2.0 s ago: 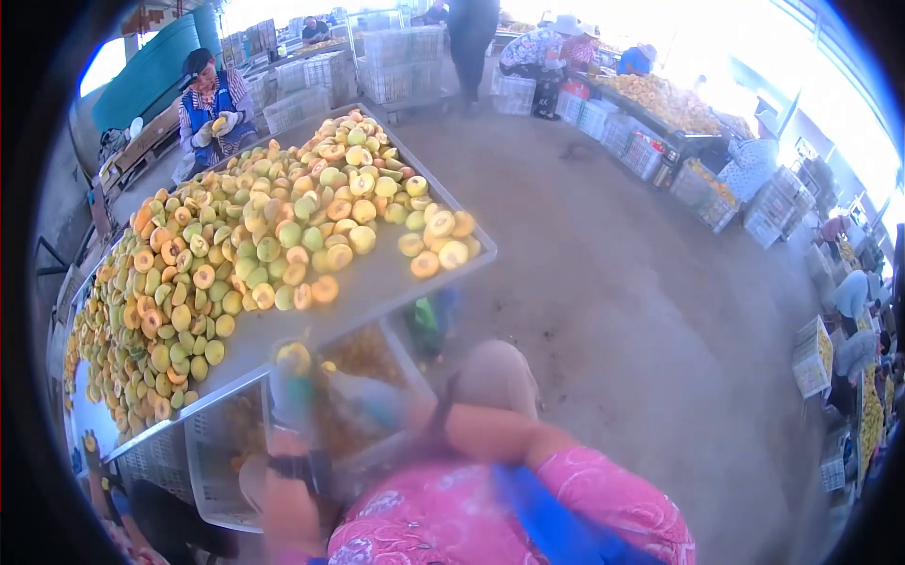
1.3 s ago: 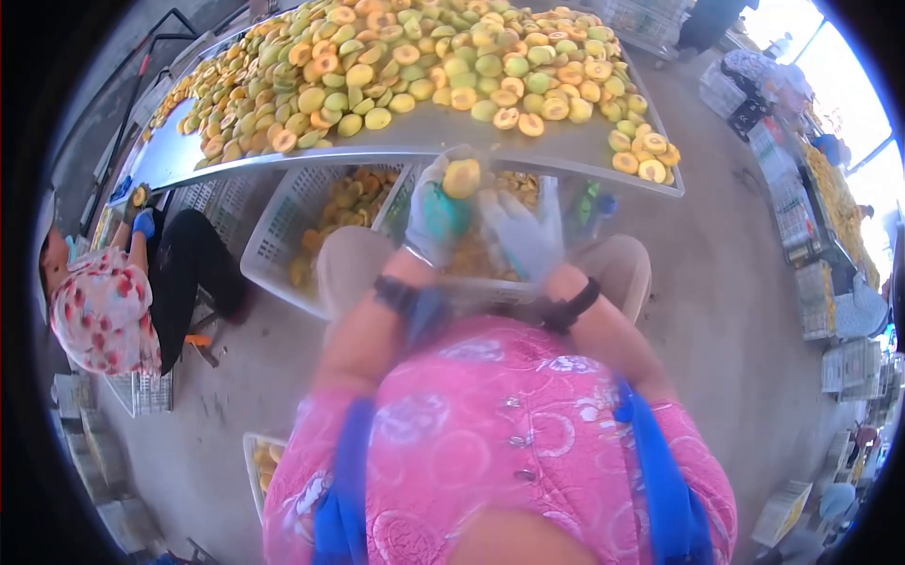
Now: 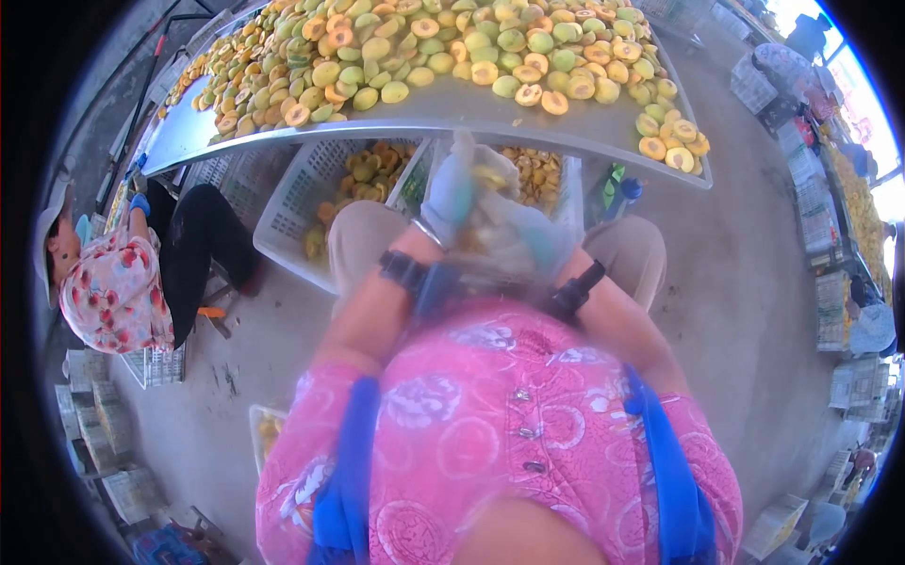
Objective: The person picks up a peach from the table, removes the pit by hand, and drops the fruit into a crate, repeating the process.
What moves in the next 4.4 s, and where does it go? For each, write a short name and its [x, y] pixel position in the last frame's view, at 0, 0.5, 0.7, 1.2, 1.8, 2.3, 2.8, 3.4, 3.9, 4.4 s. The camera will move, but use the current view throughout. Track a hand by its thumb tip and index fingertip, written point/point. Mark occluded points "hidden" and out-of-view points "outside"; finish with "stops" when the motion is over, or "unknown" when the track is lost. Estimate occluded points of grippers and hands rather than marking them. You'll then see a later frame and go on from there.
metal pitting knife: hidden [497, 175] [513, 161] [531, 159] [576, 153] [506, 168] [495, 165] [490, 153] [483, 165] [498, 163]
yellow-green peach half: [486, 177] [409, 156] hidden hidden hidden hidden hidden hidden hidden hidden
orange peach half: [529, 95] [529, 95] [529, 95] [531, 89] [528, 156] [479, 187] [473, 188] [475, 183] [477, 191] [486, 194]
left hand: [461, 131]/[506, 171] [385, 121]/[420, 135] [390, 106]/[384, 106] [551, 102]/[536, 82] [530, 163]/[537, 145] [485, 191]/[490, 179] [472, 182]/[486, 169] [463, 177]/[479, 160] [466, 186]/[484, 185] [478, 195]/[498, 178]
right hand: [491, 199]/[484, 219] [510, 183]/[509, 205] [525, 169]/[514, 190] [541, 166]/[530, 187] [554, 176]/[567, 167] [498, 199]/[514, 184] [488, 191]/[500, 182] [496, 196]/[498, 172] [491, 198]/[499, 180] [504, 201]/[506, 190]

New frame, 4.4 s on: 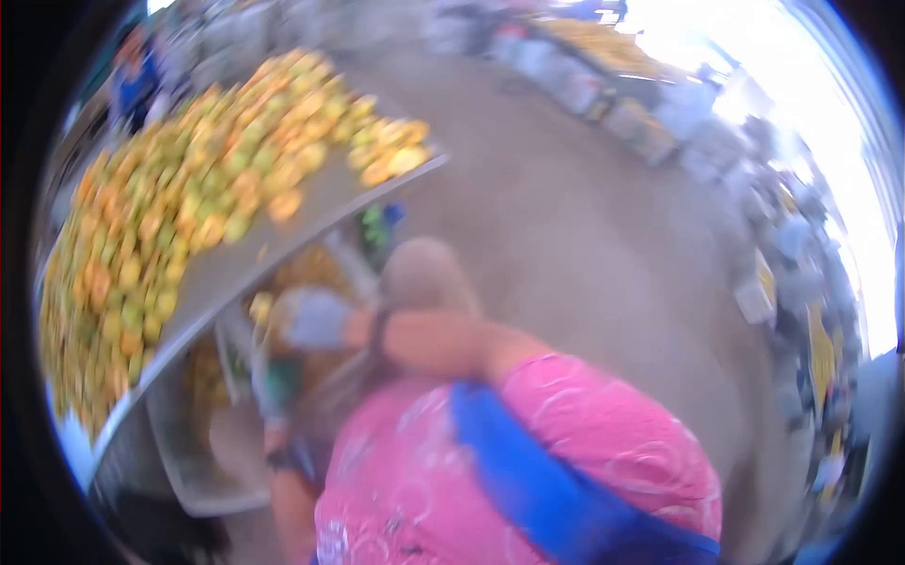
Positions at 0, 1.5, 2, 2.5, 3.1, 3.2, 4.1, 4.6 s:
metal pitting knife: [264, 307] [267, 309] [263, 320] [258, 331] [259, 340] [260, 343] hidden hidden
orange peach half: [279, 336] [242, 342] [228, 350] [234, 344] [240, 350] [241, 352] [247, 370] [252, 372]
left hand: [273, 345]/[275, 317] [222, 342]/[237, 318] [216, 353]/[220, 327] [216, 342]/[233, 316] [222, 348]/[245, 322] [222, 349]/[247, 325] [219, 348]/[257, 345] [223, 345]/[267, 353]
right hand: [293, 331]/[287, 322] [275, 328]/[279, 331] [312, 363]/[313, 364] [261, 347]/[267, 330] [256, 354]/[264, 345] [256, 355]/[264, 348] [274, 373]/[289, 381] [272, 366]/[288, 387]

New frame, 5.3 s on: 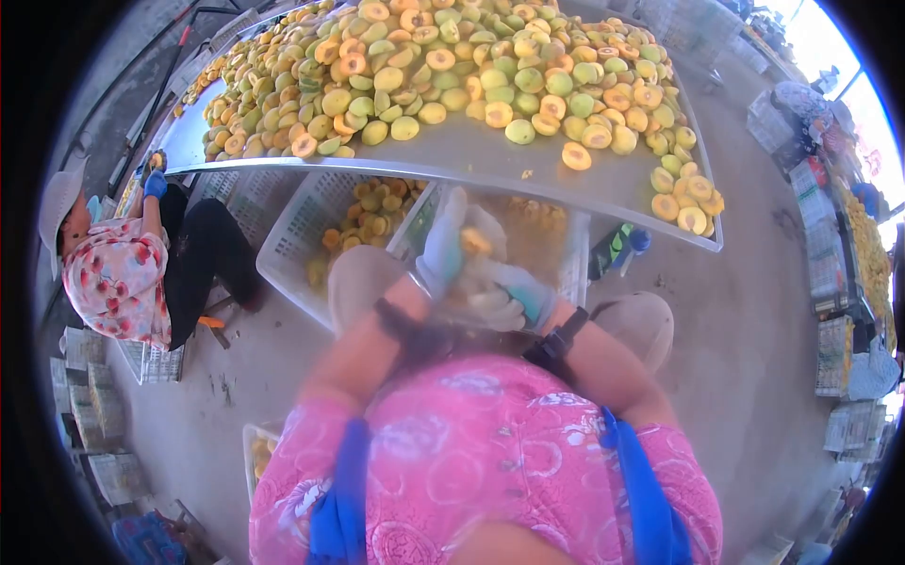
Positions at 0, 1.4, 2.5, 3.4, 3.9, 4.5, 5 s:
metal pitting knife: hidden [586, 166] [573, 153] [569, 147] [571, 165] [503, 173] [497, 202]
large orange peach half: hidden hidden [461, 56] [473, 61] [487, 58] [457, 144] [473, 183]
left hand: [456, 192]/[491, 239] [434, 33]/[421, 11] [463, 64]/[451, 58] [481, 69]/[472, 52] [500, 72]/[486, 53] [455, 136]/[467, 140] [472, 188]/[481, 169]
right hand: [489, 264]/[478, 293] [578, 174]/[585, 167] [563, 164]/[568, 164] [562, 160]/[566, 160] [554, 168]/[558, 165] [499, 210]/[502, 196] [490, 226]/[497, 211]

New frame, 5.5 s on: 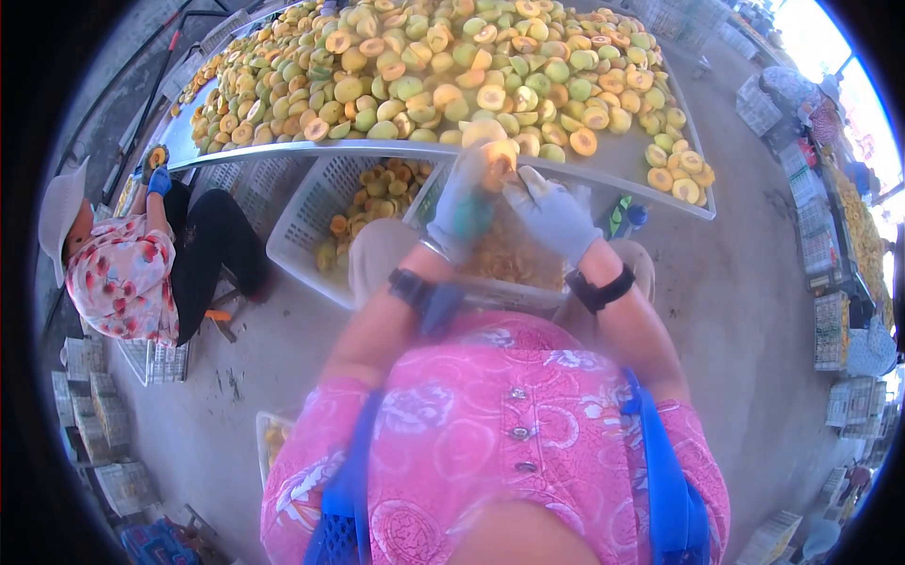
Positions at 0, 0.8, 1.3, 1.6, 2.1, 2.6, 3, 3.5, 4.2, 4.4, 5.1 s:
metal pitting knife: [515, 175] [503, 201] hidden hidden hidden hidden hidden hidden hidden hidden hidden
large orange peach half: [495, 162] [494, 187] [475, 173] [481, 171] [482, 174] [475, 172] [478, 171] [475, 174] [475, 190] [480, 194] [489, 199]
left hand: [491, 162]/[497, 146] [490, 160]/[501, 162] [464, 160]/[478, 159] [454, 149]/[484, 153] [454, 150]/[480, 157] [449, 150]/[474, 151] [457, 146]/[479, 153] [452, 139]/[485, 152] [466, 148]/[494, 175] [472, 152]/[496, 180] [472, 163]/[498, 175]
right hand: [512, 192]/[519, 182] [494, 220]/[501, 214] [478, 193]/[471, 204] [479, 197]/[473, 202] [483, 197]/[472, 210] [482, 195]/[471, 211] [480, 195]/[471, 211] [475, 198]/[461, 217] [475, 209]/[472, 231] [476, 214]/[474, 235] [498, 219]/[491, 238]

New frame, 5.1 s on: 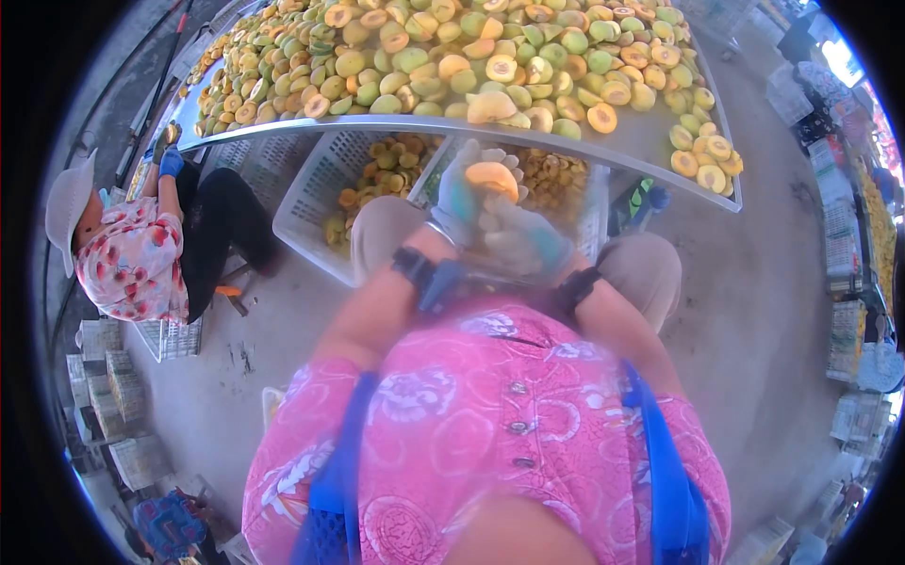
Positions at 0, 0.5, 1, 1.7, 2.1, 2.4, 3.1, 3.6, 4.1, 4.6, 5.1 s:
metal pitting knife: hidden hidden [503, 202] [534, 217] [536, 203] [539, 195] [553, 158] [569, 167] [571, 176] [549, 177] [545, 181]
large orange peach half: [491, 179] [493, 171] [506, 184] [408, 151] hidden hidden hidden hidden hidden hidden hidden
large pale orange peach half: [491, 106] [491, 106] [491, 106] [491, 106] [491, 106] [494, 98] [531, 146] [549, 162] [539, 159] [529, 167] [532, 164]
left hand: [471, 141]/[501, 153] [463, 137]/[498, 146] [483, 146]/[512, 161] [377, 123]/[401, 122] [480, 103]/[460, 80] [510, 108]/[500, 86] [541, 152]/[546, 138] [547, 159]/[560, 146] [518, 140]/[550, 146] [509, 141]/[544, 151] [509, 133]/[544, 152]
right hand: [500, 202]/[491, 222] [510, 191]/[501, 211] [497, 215]/[489, 226] [530, 230]/[535, 225] [529, 228]/[532, 222] [525, 232]/[522, 229] [546, 172]/[546, 165] [549, 177]/[555, 168] [565, 187]/[560, 176] [548, 186]/[540, 184] [541, 189]/[531, 187]

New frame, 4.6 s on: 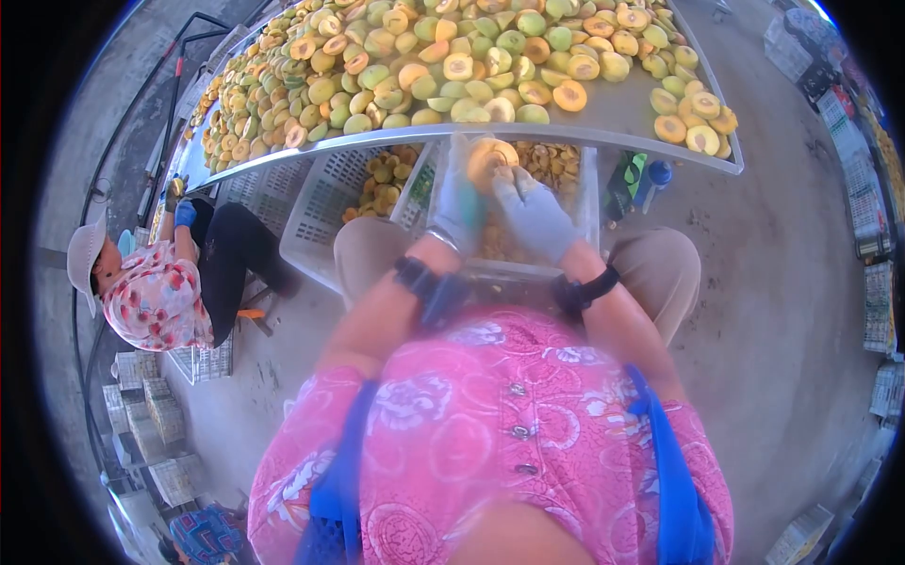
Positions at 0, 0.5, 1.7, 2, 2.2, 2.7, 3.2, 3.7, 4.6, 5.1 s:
metal pitting knife: [505, 168] [506, 173] hidden hidden hidden hidden hidden hidden hidden [468, 196]
large pale orange peach half: [491, 161] [495, 157] [499, 150] [500, 151] [498, 156] [505, 152] [494, 154] [473, 161] [436, 174] [443, 181]
left hand: [457, 139]/[498, 142] [459, 131]/[500, 143] [473, 124]/[501, 134] [472, 122]/[504, 135] [472, 123]/[507, 137] [477, 119]/[512, 135] [473, 121]/[507, 130] [450, 129]/[483, 138] [401, 153]/[435, 148] [422, 159]/[448, 161]
right hand: [501, 177]/[501, 177] [499, 182]/[496, 181] [503, 174]/[489, 189] [501, 176]/[487, 194] [497, 179]/[485, 202] [501, 181]/[484, 199] [519, 168]/[504, 192] [486, 177]/[469, 200] [441, 198]/[434, 215] [447, 204]/[454, 204]

